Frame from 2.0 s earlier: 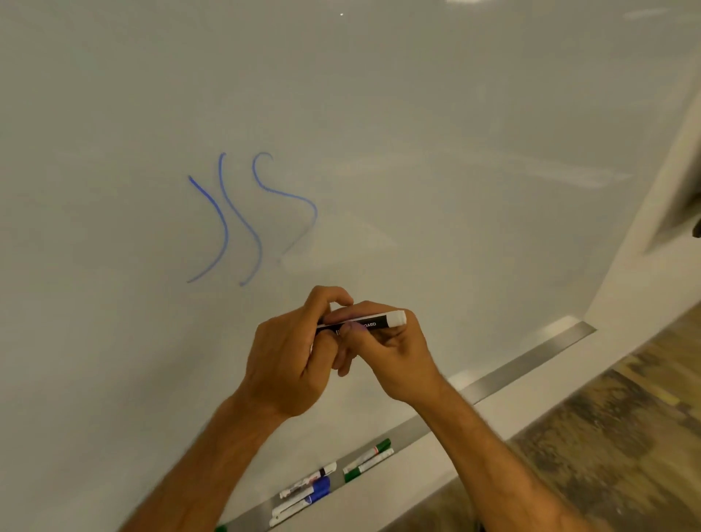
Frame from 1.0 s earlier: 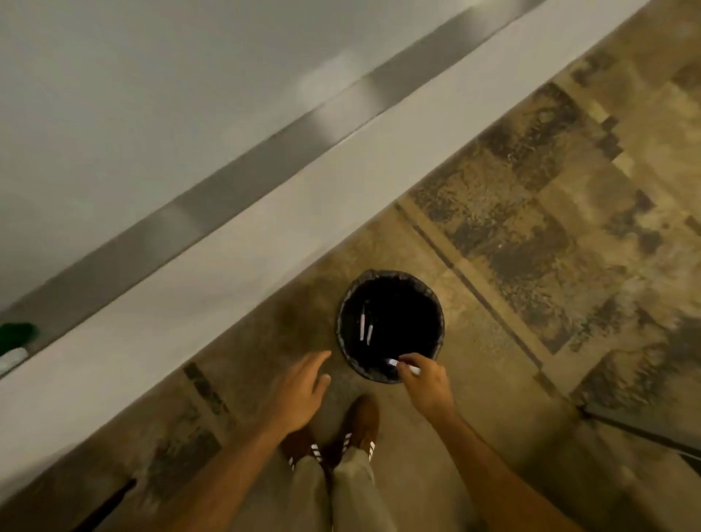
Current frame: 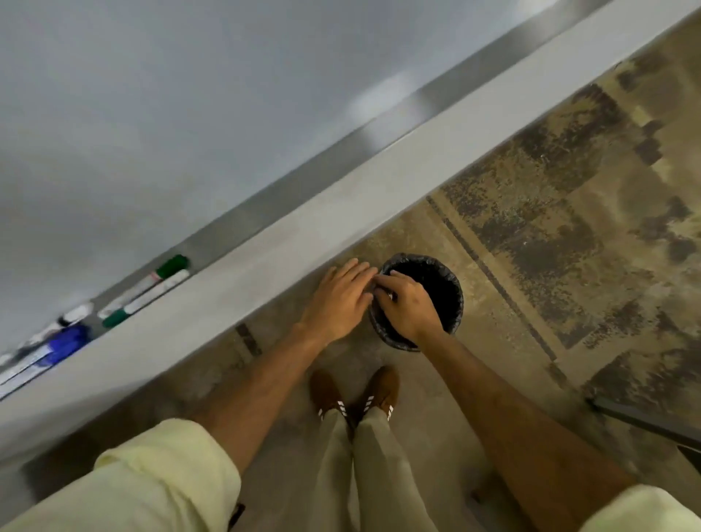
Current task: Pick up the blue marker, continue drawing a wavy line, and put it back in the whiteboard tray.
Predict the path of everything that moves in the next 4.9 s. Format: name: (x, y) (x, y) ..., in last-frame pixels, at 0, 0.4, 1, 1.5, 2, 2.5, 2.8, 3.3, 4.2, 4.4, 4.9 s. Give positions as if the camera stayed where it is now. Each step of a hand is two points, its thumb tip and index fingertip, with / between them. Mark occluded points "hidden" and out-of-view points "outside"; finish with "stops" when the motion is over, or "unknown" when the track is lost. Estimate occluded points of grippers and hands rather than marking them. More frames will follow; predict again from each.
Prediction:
blue marker with white barrel: (42, 352) (42, 352) (42, 352) outside hidden hidden hidden hidden hidden hidden hidden
left hand: (369, 291)/(373, 266) (116, 331)/(117, 290) outside outside unknown
right hand: (381, 291)/(375, 287) (155, 304)/(154, 286) (26, 397)/(39, 354) (6, 366)/(10, 341) unknown

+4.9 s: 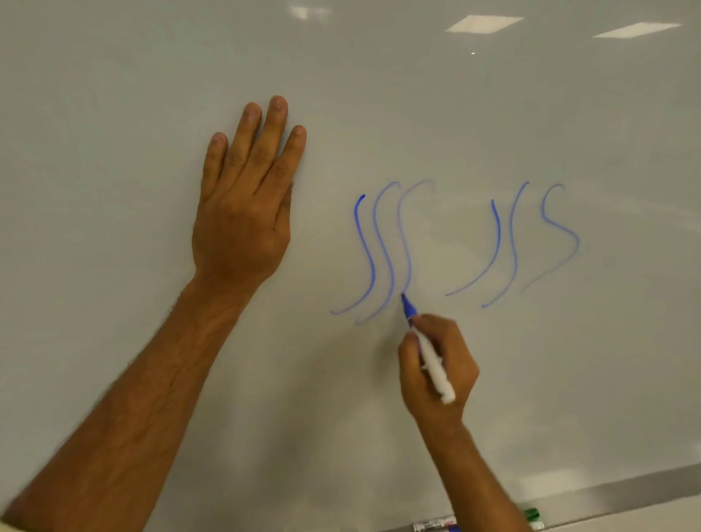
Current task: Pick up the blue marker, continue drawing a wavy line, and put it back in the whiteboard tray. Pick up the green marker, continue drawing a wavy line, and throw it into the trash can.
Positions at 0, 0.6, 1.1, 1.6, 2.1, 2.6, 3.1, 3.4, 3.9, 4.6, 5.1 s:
blue marker with white barrel: (428, 350) (477, 349) (459, 395) (437, 415) (362, 449) outside outside outside outside stops
green marker with white barrel: outside outside outside outside outside outside outside outside outside (364, 525) (566, 406)
left hand: (279, 170)/(291, 123) (346, 297)/(355, 266) (393, 382)/(405, 345) (425, 403)/(411, 369) (346, 441)/(343, 424) outside outside outside outside outside/(362, 515) (553, 421)/(551, 403)
right hand: (416, 333)/(414, 322) (484, 335)/(456, 336) (464, 378)/(431, 387) (430, 396)/(405, 411) (353, 436)/(333, 449) outside outside outside outside outside/(360, 524) (557, 409)/(542, 411)

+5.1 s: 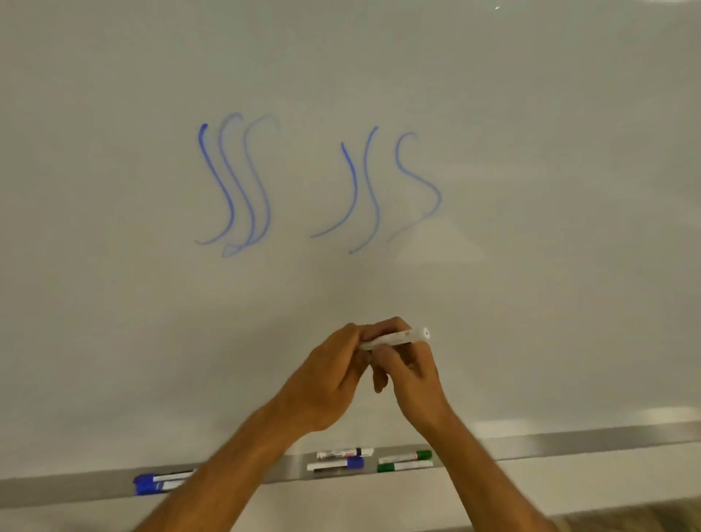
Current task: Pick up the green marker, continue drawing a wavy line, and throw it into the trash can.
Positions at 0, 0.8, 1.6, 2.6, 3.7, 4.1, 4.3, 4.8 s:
green marker with white barrel: (389, 340) (398, 226) (343, 158) (322, 144) (343, 233) (370, 226) (371, 228) (351, 256)
left hand: (374, 351)/(385, 339) (383, 239)/(363, 274) (137, 104)/(170, 60) (138, 109)/(172, 58) (135, 106)/(172, 66) (251, 222)/(271, 180) (285, 235)/(313, 189) (317, 263)/(329, 211)
right hand: (374, 340)/(364, 341) (392, 206)/(360, 224) (331, 147)/(321, 136) (316, 136)/(313, 113) (337, 226)/(330, 206) (359, 218)/(338, 205) (361, 215)/(340, 206) (341, 243)/(311, 234)

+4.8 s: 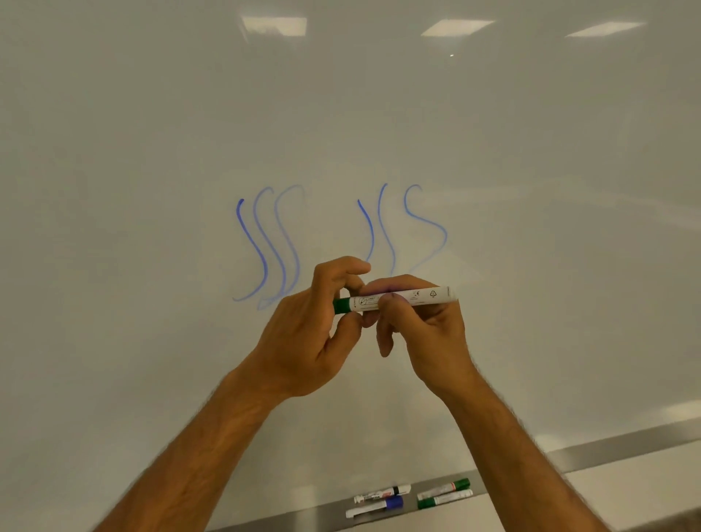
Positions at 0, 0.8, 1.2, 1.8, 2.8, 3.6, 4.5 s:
green marker with white barrel: (394, 299) (594, 429) outside outside hidden hidden hidden
green marker with red label: (444, 488) (444, 488) (444, 488) (444, 488) (444, 488) (448, 482) (497, 350)
left hand: (362, 308)/(368, 263) (531, 431)/(531, 394) outside outside (504, 512)/(493, 489) (433, 493)/(426, 481) (474, 376)/(481, 356)
right hand: (384, 289)/(360, 286) (596, 416)/(565, 415) outside outside (526, 514)/(516, 500) (470, 488)/(469, 472) (488, 356)/(477, 357)

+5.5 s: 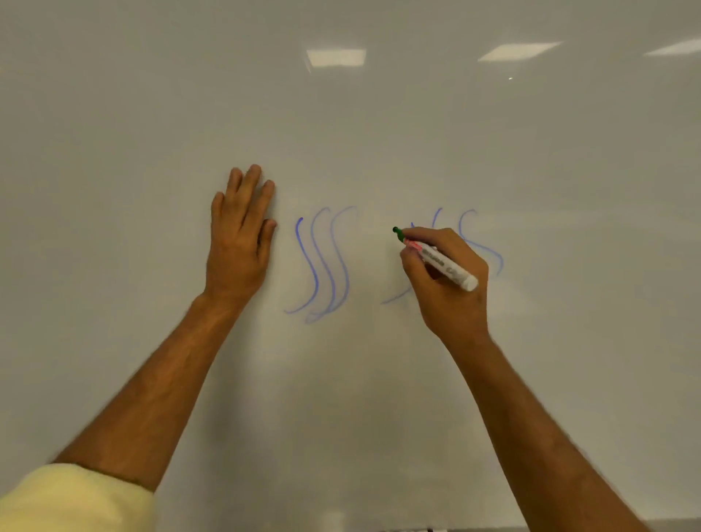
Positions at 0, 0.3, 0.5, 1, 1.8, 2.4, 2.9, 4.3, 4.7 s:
green marker with red label: (436, 259) (397, 301) (379, 335) (394, 329) (420, 319) (514, 382) outside outside hidden
left hand: (265, 216)/(265, 184) (266, 217)/(265, 184) (265, 217)/(264, 184) (263, 215)/(264, 183) (262, 220)/(265, 190) (474, 378)/(456, 357) outside/(671, 416) outside outside
right hand: (411, 249)/(405, 236) (386, 286)/(384, 273) (370, 320)/(365, 309) (381, 310)/(378, 304) (399, 310)/(392, 301) (520, 354)/(477, 366) outside/(689, 427) outside outside

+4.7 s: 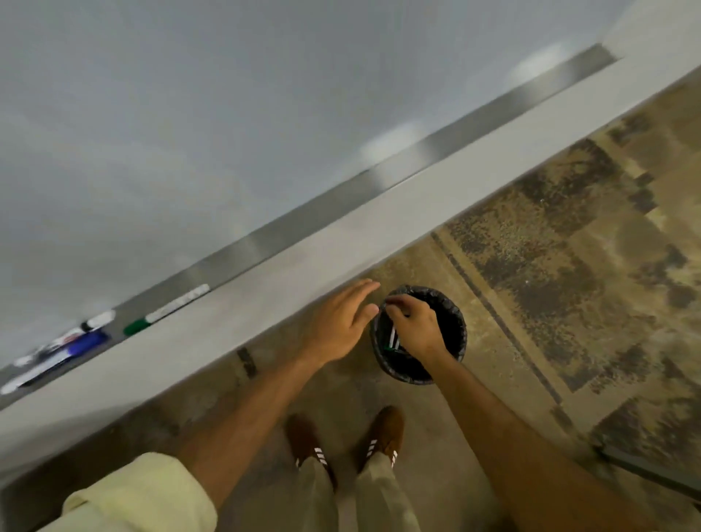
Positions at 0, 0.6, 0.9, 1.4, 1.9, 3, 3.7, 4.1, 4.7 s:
green marker with white barrel: (166, 309) (166, 309) (161, 310) outside hidden hidden hidden hidden hidden
left hand: (375, 305)/(376, 284) (82, 359)/(82, 336) (110, 341)/(114, 323) outside unknown
right hand: (391, 307)/(384, 303) (174, 307)/(177, 275) (176, 312)/(179, 287) outside unknown

